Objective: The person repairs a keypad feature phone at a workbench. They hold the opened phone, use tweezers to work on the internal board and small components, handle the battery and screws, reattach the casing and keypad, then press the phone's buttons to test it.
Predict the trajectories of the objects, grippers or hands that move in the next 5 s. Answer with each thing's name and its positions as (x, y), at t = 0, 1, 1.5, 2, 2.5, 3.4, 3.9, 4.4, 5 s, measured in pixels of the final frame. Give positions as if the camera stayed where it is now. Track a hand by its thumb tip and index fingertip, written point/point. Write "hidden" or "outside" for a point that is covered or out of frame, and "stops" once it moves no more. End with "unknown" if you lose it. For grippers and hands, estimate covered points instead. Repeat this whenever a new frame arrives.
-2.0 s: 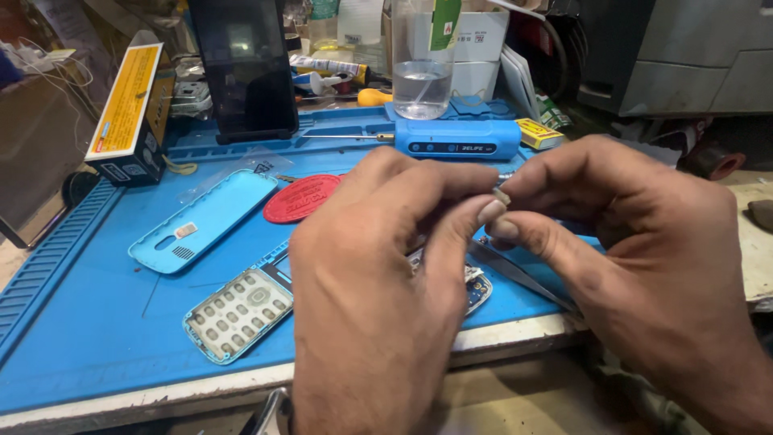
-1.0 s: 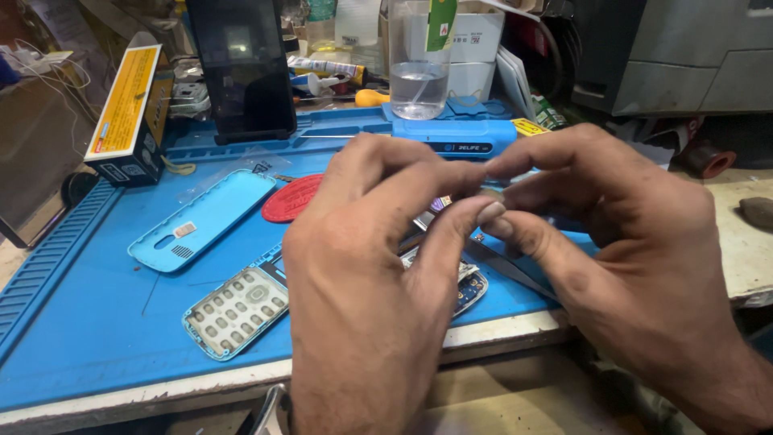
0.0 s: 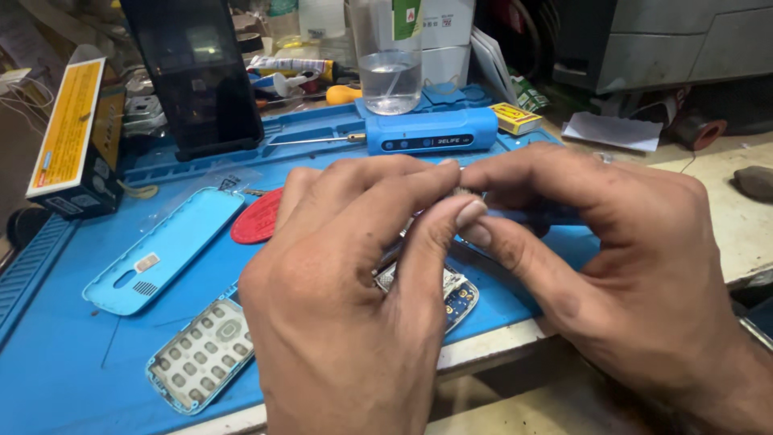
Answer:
left hand: (463, 202)/(451, 168) (468, 205)/(466, 154) (462, 204)/(450, 175) (467, 211)/(457, 150) (462, 205)/(439, 172) (462, 214)/(437, 150) (461, 215)/(439, 157) (463, 216)/(443, 165) (459, 212)/(447, 168)
right hand: (481, 227)/(474, 176) (489, 226)/(486, 187) (479, 234)/(485, 191) (487, 226)/(489, 189) (485, 226)/(493, 183) (485, 227)/(486, 178) (487, 230)/(485, 181) (484, 229)/(488, 189) (489, 229)/(489, 167)

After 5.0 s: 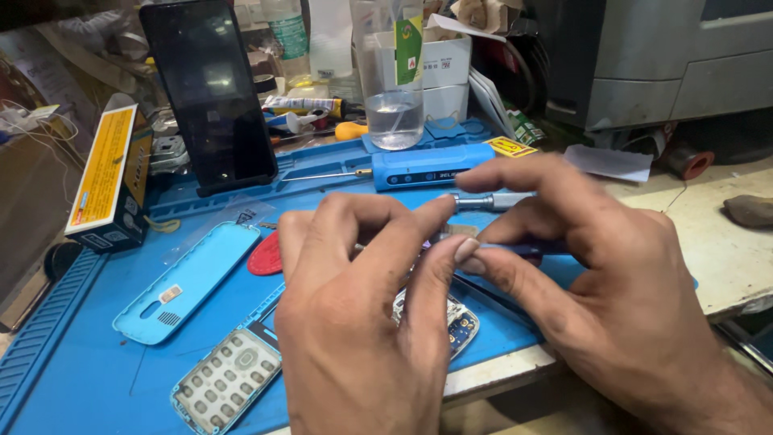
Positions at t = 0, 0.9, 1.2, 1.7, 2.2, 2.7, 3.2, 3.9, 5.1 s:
left hand: (457, 245)/(444, 206) (457, 245)/(426, 227) (466, 247)/(455, 203) (467, 250)/(467, 211) (469, 246)/(434, 224) (469, 240)/(425, 229) (464, 240)/(422, 229) (465, 248)/(430, 200) (464, 254)/(431, 242)
right hand: (486, 258)/(484, 201) (483, 261)/(480, 220) (485, 259)/(494, 218) (483, 261)/(493, 233) (484, 261)/(497, 234) (488, 256)/(497, 231) (481, 252)/(494, 230) (477, 258)/(473, 229) (485, 260)/(482, 240)

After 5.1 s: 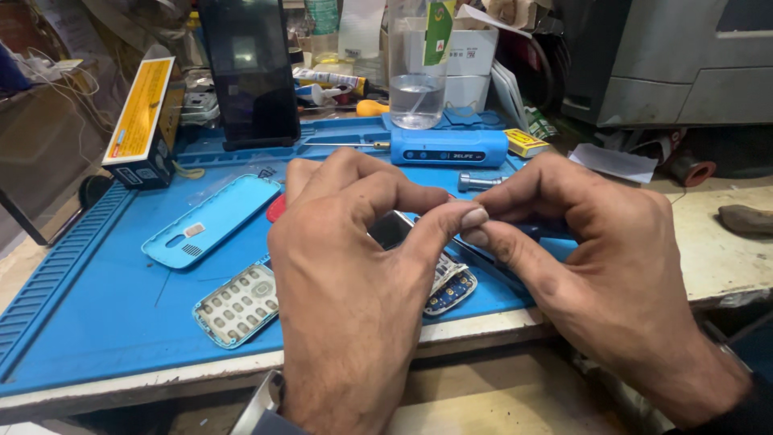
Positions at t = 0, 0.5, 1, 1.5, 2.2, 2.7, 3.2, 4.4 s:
blue-handled cleaning brush: (543, 230) (547, 229) (548, 232) (546, 232) (546, 233) (546, 233) (549, 233) (511, 173)
left hand: (472, 212)/(443, 199) (477, 209)/(458, 198) (477, 211)/(461, 196) (478, 211)/(450, 198) (481, 218)/(469, 195) (484, 215)/(465, 194) (488, 219)/(447, 197) (382, 149)/(372, 182)
right hand: (488, 226)/(488, 209) (490, 229)/(491, 209) (490, 228)/(492, 212) (495, 229)/(494, 214) (493, 230)/(493, 215) (495, 229)/(494, 212) (493, 228)/(494, 212) (522, 185)/(503, 145)

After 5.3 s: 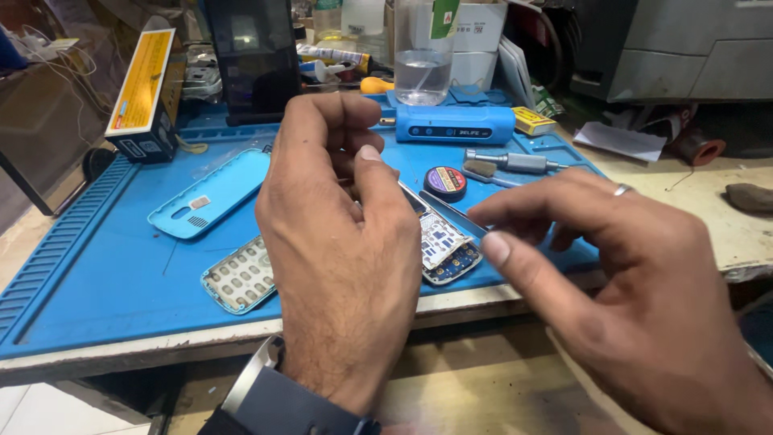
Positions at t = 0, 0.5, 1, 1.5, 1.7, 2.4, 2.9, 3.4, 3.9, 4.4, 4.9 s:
phone body with screen and circuit board: (432, 236) (432, 236) (414, 227) (415, 228) (412, 224) (451, 172) (462, 182) (431, 193) (429, 190) (448, 195) (463, 206)
blue front casing with keypad: (255, 267) (255, 267) (255, 267) (295, 230) (290, 220) (350, 200) (407, 221) (416, 219) (416, 199) (445, 196) (462, 203)
left hand: (364, 145)/(365, 119) (366, 154)/(358, 120) (330, 188)/(284, 161) (324, 258)/(254, 242) (313, 234)/(254, 237) (324, 149)/(353, 177) (330, 109)/(432, 105) (360, 123)/(437, 136) (348, 97)/(460, 99) (371, 121)/(413, 138) (400, 138)/(429, 148)
right hand: (500, 249)/(488, 222) (473, 266)/(480, 248) (430, 262)/(454, 235) (431, 257)/(450, 194) (436, 256)/(451, 194) (483, 193)/(484, 195) (491, 198)/(496, 185) (464, 236)/(449, 198) (449, 261)/(446, 206) (516, 200)/(491, 205) (512, 176)/(474, 205)

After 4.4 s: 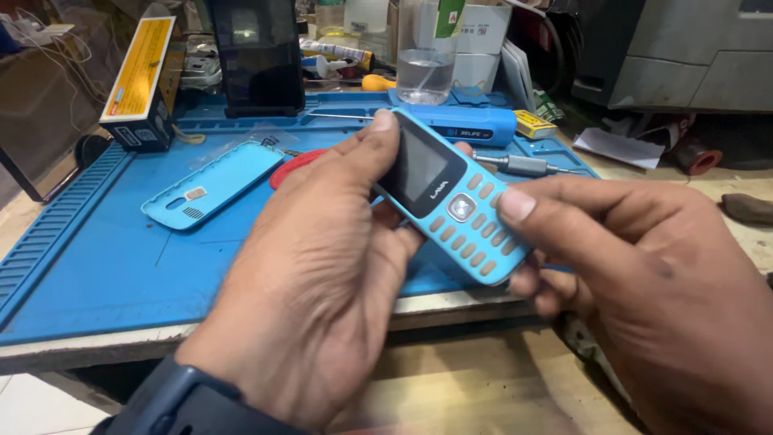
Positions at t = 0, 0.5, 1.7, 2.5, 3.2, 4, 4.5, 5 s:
phone body with screen and circuit board: (449, 196) (464, 208) (431, 209) (447, 210) (433, 205) (439, 208) (453, 197) (438, 200)
blue front casing with keypad: (449, 196) (466, 204) (433, 205) (446, 211) (430, 203) (436, 205) hidden hidden
left hand: (375, 118)/(416, 137) (404, 137)/(432, 148) (327, 147)/(408, 129) (398, 127)/(427, 114) (331, 109)/(385, 106) (347, 115)/(388, 119) (388, 139)/(414, 149) (400, 145)/(418, 144)
right hand: (517, 203)/(492, 208) (514, 179)/(474, 207) (454, 248)/(451, 169) (485, 187)/(471, 200) (494, 223)/(457, 217) (466, 244)/(442, 233) (504, 219)/(483, 181) (509, 192)/(485, 194)

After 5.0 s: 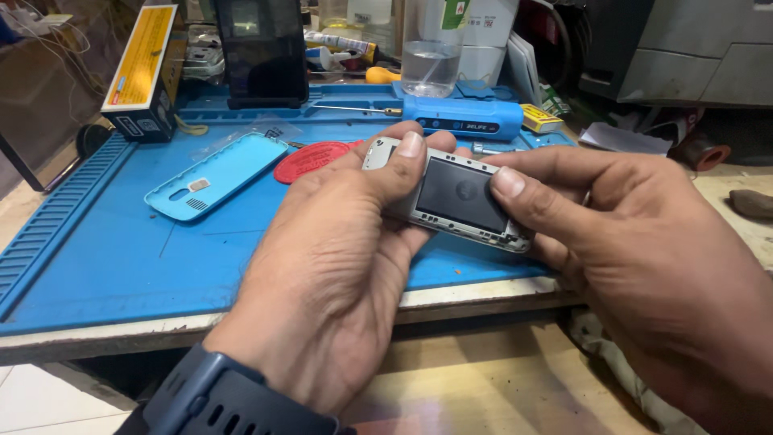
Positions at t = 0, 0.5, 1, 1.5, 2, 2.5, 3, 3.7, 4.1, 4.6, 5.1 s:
phone body with screen and circuit board: (444, 193) (448, 195) (449, 186) (467, 194) (462, 196) (462, 187) (449, 182) (415, 198) (441, 197) (464, 195) (466, 193)
blue front casing with keypad: hidden hidden hidden hidden hidden hidden hidden (385, 221) (441, 197) (464, 195) (466, 193)
left hand: (407, 137)/(425, 136) (406, 134)/(425, 127) (373, 113)/(413, 115) (366, 142)/(410, 140) (380, 151)/(416, 142) (406, 157)/(418, 135) (428, 152)/(439, 145) (371, 108)/(453, 156) (435, 141)/(461, 138) (404, 123)/(465, 132) (409, 125)/(473, 130)
right hand: (518, 186)/(492, 188) (499, 180)/(474, 184) (511, 177)/(473, 173) (565, 166)/(497, 175) (557, 195)/(503, 167) (531, 212)/(508, 151) (498, 230)/(495, 177) (420, 310)/(444, 171) (462, 241)/(450, 186) (506, 204)/(467, 187) (512, 189)/(470, 189)

